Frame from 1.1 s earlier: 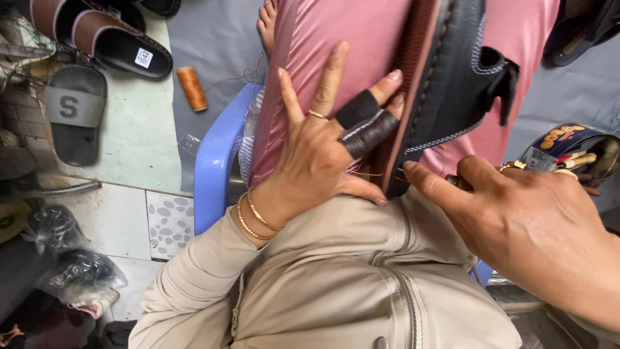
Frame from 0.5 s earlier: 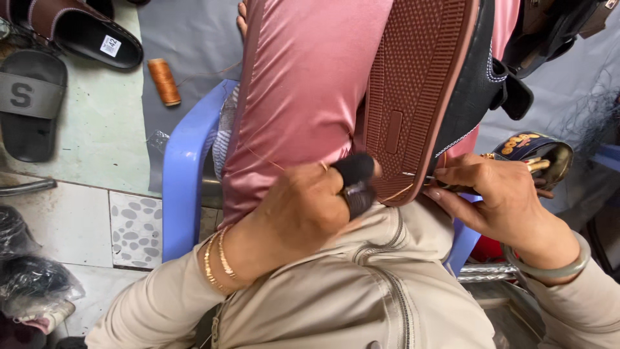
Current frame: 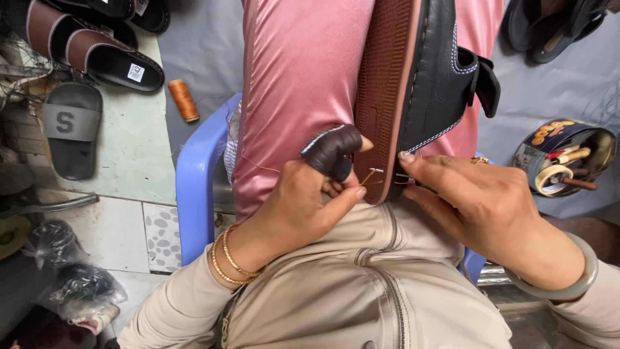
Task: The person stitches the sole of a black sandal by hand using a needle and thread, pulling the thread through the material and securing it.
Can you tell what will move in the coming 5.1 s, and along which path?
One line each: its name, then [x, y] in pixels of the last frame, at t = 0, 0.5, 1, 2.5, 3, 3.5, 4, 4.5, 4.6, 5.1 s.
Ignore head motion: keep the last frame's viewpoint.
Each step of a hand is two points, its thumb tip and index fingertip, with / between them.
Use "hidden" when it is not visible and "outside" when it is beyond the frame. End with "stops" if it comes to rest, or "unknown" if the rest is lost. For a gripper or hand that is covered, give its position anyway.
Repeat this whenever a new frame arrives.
black sandal with brown sole: [421, 87] [418, 88] [406, 90] [406, 71] [406, 71] [399, 72] [406, 64] [402, 62] [409, 65] [404, 69]
stitching awl needle: [417, 180] [535, 180] hidden [514, 185] [502, 182] [422, 162] [441, 163] [422, 160] [411, 162] [425, 159]
orange thread strand: [368, 177] [446, 169] [392, 183] [407, 161] [394, 166] [363, 157] [356, 147] [355, 147] [348, 148] [348, 149]
left hand: [365, 189]/[369, 142] [405, 203]/[365, 179] [371, 222]/[307, 222] outside outside [331, 165]/[309, 59] [379, 188]/[374, 67] [344, 162]/[325, 137] [346, 207]/[331, 199] [361, 177]/[336, 107]
right hand: [409, 186]/[409, 162] [544, 194]/[512, 159] [492, 205]/[479, 223] [484, 169]/[488, 181] [471, 184]/[481, 168] [428, 182]/[395, 154] [423, 182]/[401, 153] [410, 166]/[413, 149] [402, 172]/[410, 151] [398, 169]/[391, 141]

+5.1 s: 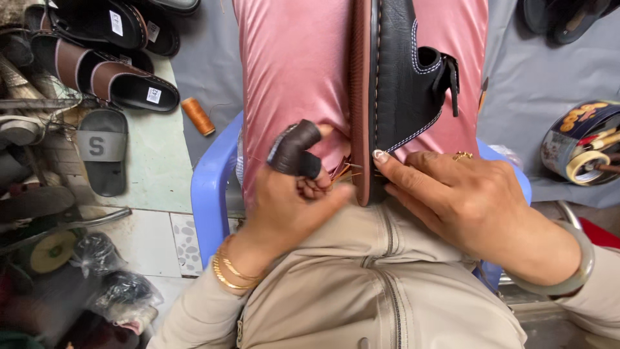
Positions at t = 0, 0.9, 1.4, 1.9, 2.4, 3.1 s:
black sandal with brown sole: [392, 92] [384, 88] [395, 91] [404, 89] [371, 92] [388, 93]
stitching awl needle: [420, 177] [444, 174] [496, 154] [510, 169] [413, 201] [432, 172]
orange thread strand: [344, 171] [390, 177] [387, 170] [379, 166] [350, 170] [354, 168]
left hand: [358, 196]/[329, 133] [365, 207]/[334, 166] [339, 218]/[319, 198] outside/[279, 9] outside [351, 202]/[338, 90]
right hand: [394, 187]/[385, 161] [413, 193]/[413, 173] [468, 140]/[480, 149] [477, 191]/[476, 187] [385, 208]/[392, 211] [407, 189]/[389, 163]

